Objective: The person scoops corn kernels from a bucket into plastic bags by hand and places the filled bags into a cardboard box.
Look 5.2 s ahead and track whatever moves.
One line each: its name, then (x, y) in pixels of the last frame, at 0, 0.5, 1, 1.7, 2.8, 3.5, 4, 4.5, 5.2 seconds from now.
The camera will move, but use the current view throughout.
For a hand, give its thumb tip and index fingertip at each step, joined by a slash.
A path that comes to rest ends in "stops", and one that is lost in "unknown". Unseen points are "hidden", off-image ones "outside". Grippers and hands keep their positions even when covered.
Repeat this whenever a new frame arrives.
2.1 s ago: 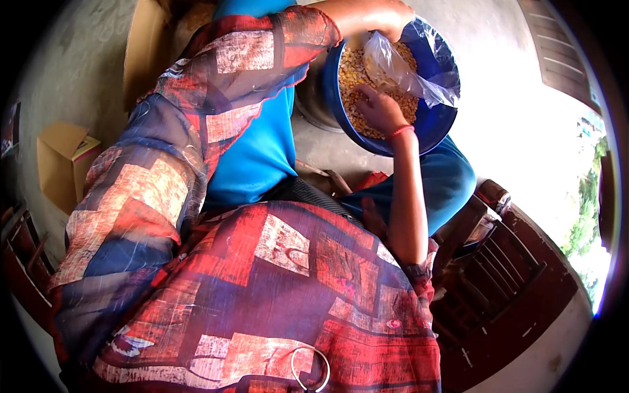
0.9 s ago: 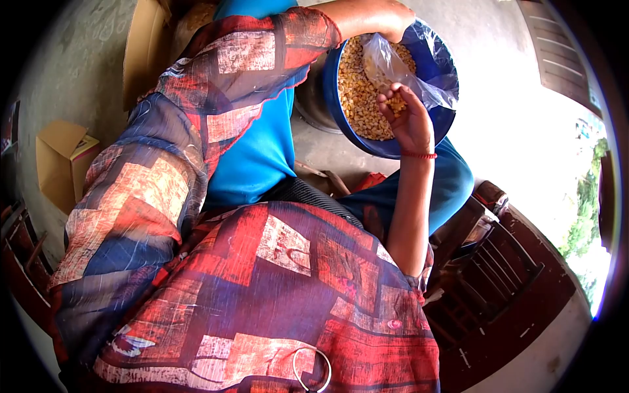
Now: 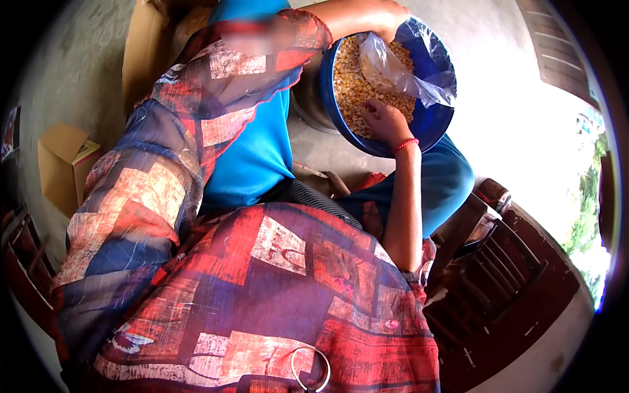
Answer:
clear plastic bag of corn kernels: (399, 67) (416, 68) (413, 62) (405, 54) stops
left hand: (388, 37)/(397, 28) (391, 34)/(405, 14) (382, 36)/(408, 10) (371, 78)/(392, 40) (362, 120)/(362, 113) (348, 130)/(363, 116) stops
right hand: (366, 112)/(367, 104) (400, 114)/(399, 112) (403, 112)/(401, 115) (397, 112)/(395, 108) (392, 121)/(388, 118) (391, 124)/(389, 122) (391, 125)/(390, 124) stops

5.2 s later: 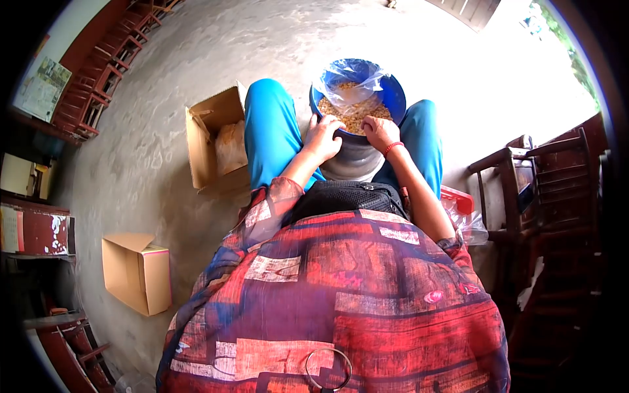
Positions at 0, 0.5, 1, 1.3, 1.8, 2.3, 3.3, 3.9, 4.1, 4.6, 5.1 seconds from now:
left hand: (339, 139)/(343, 128) (331, 124)/(333, 108) (330, 134)/(336, 120) (328, 129)/(336, 116) (317, 116)/(322, 100) (310, 73)/(305, 72) (330, 68)/(325, 56) (336, 71)/(335, 69) (343, 68)/(344, 68) (312, 48)/(310, 44) (325, 53)/(324, 46)
right hand: (366, 124)/(365, 127) (367, 121)/(364, 121) (379, 97)/(375, 96) (371, 113)/(369, 112) (368, 121)/(368, 121) (368, 121)/(369, 123) (370, 121)/(368, 122) (369, 121)/(369, 122) (369, 121)/(368, 121) (370, 119)/(368, 120) (372, 111)/(369, 111)

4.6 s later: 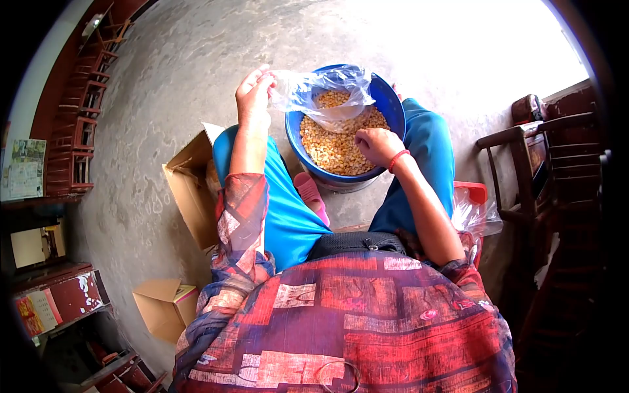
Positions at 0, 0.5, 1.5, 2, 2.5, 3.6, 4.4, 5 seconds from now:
clear plastic bag of corn kernels: (329, 97) (334, 98) (332, 101) (336, 104) (327, 111) (334, 103) (324, 104) (332, 105)
left hand: (271, 76)/(268, 66) (290, 80)/(286, 67) (297, 84)/(298, 77) (299, 88)/(300, 78) (280, 87)/(285, 68) (264, 76)/(265, 56) (257, 68)/(264, 60) (265, 64)/(284, 74)
right hand: (363, 142)/(362, 143) (364, 133)/(361, 134) (362, 105)/(371, 92) (379, 106)/(371, 104) (356, 132)/(351, 131) (381, 110)/(373, 89) (375, 115)/(361, 111) (382, 109)/(366, 98)

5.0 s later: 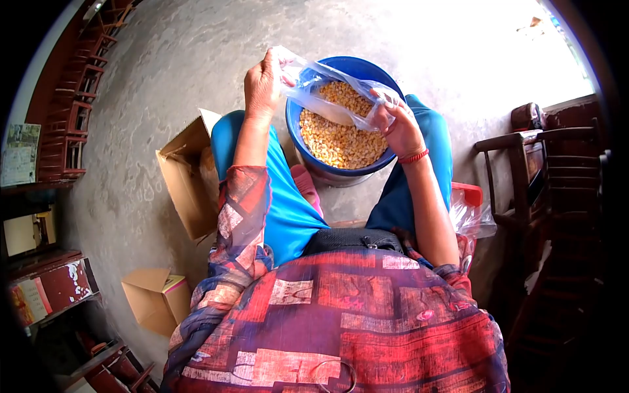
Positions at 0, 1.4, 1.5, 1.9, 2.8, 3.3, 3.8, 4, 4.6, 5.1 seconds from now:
clear plastic bag of corn kernels: (336, 96) (356, 105) (352, 107) (346, 108) (344, 109) (346, 107) stops
left hand: (271, 49)/(289, 61) (421, 220)/(437, 187) outside outside (262, 360)/(270, 333) (267, 327)/(273, 278) (273, 331)/(274, 273) (271, 332)/(271, 270) (268, 344)/(266, 268) (270, 387)/(259, 324)
right hand: (388, 104)/(372, 92) (365, 117)/(355, 116) (363, 117)/(355, 115) (361, 122)/(355, 120) stops

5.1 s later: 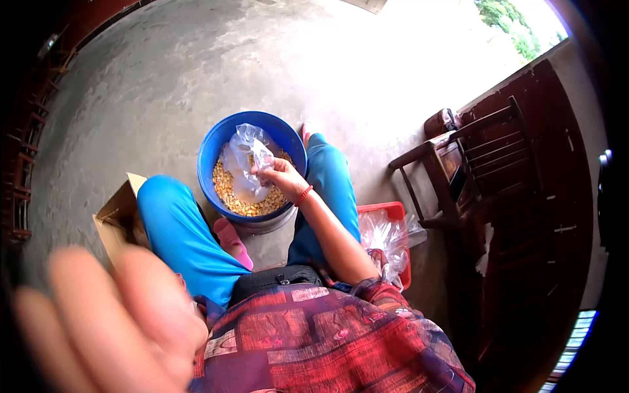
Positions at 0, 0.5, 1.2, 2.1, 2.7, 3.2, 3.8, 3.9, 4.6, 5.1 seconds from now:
clear plastic bag of corn kernels: (248, 160) (246, 161) (237, 162) (238, 157) (253, 141) (248, 154) (245, 140) (242, 143) (227, 145) (225, 143)
left hand: (185, 380)/(153, 314) outside/(109, 338) (231, 187)/(214, 116) (251, 162)/(252, 168) (246, 163)/(224, 119) (261, 175)/(261, 156) (240, 131)/(243, 129) (231, 125)/(234, 121) (207, 107)/(206, 104) (171, 104)/(186, 91)
right hand: (259, 173)/(253, 171) (260, 175)/(253, 173) (267, 171)/(256, 165) (289, 164)/(276, 143) (250, 146)/(244, 143) (245, 144)/(239, 139) (256, 126)/(252, 126) (256, 128)/(253, 127) (264, 88)/(255, 105) (286, 97)/(279, 92)

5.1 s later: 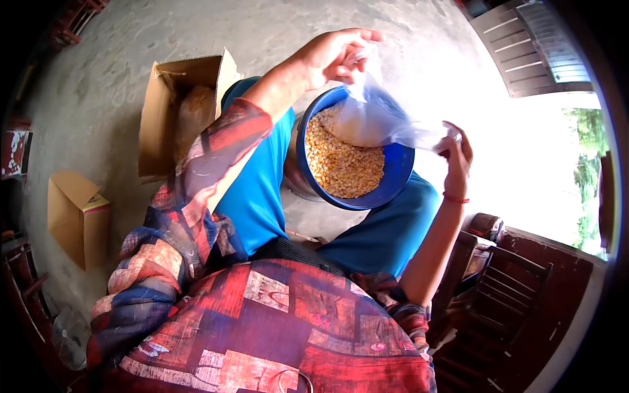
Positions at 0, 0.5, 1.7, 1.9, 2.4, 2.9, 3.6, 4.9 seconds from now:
clear plastic bag of corn kernels: (374, 118) (378, 122) (360, 116) (362, 118) (360, 117) (361, 123) (370, 125) (364, 126)
left hand: (368, 39)/(384, 40) (358, 79)/(369, 78) (360, 90)/(342, 92) (342, 104)/(331, 98) (333, 109)/(336, 99) (354, 89)/(354, 77) (356, 121)/(358, 119) (356, 109)/(376, 83)
right hand: (451, 134)/(446, 122) (451, 143)/(454, 127) (402, 132)/(403, 134) (404, 134)/(406, 138) (394, 120)/(396, 104) (376, 131)/(375, 132) (385, 123)/(384, 110) (370, 141)/(367, 131)

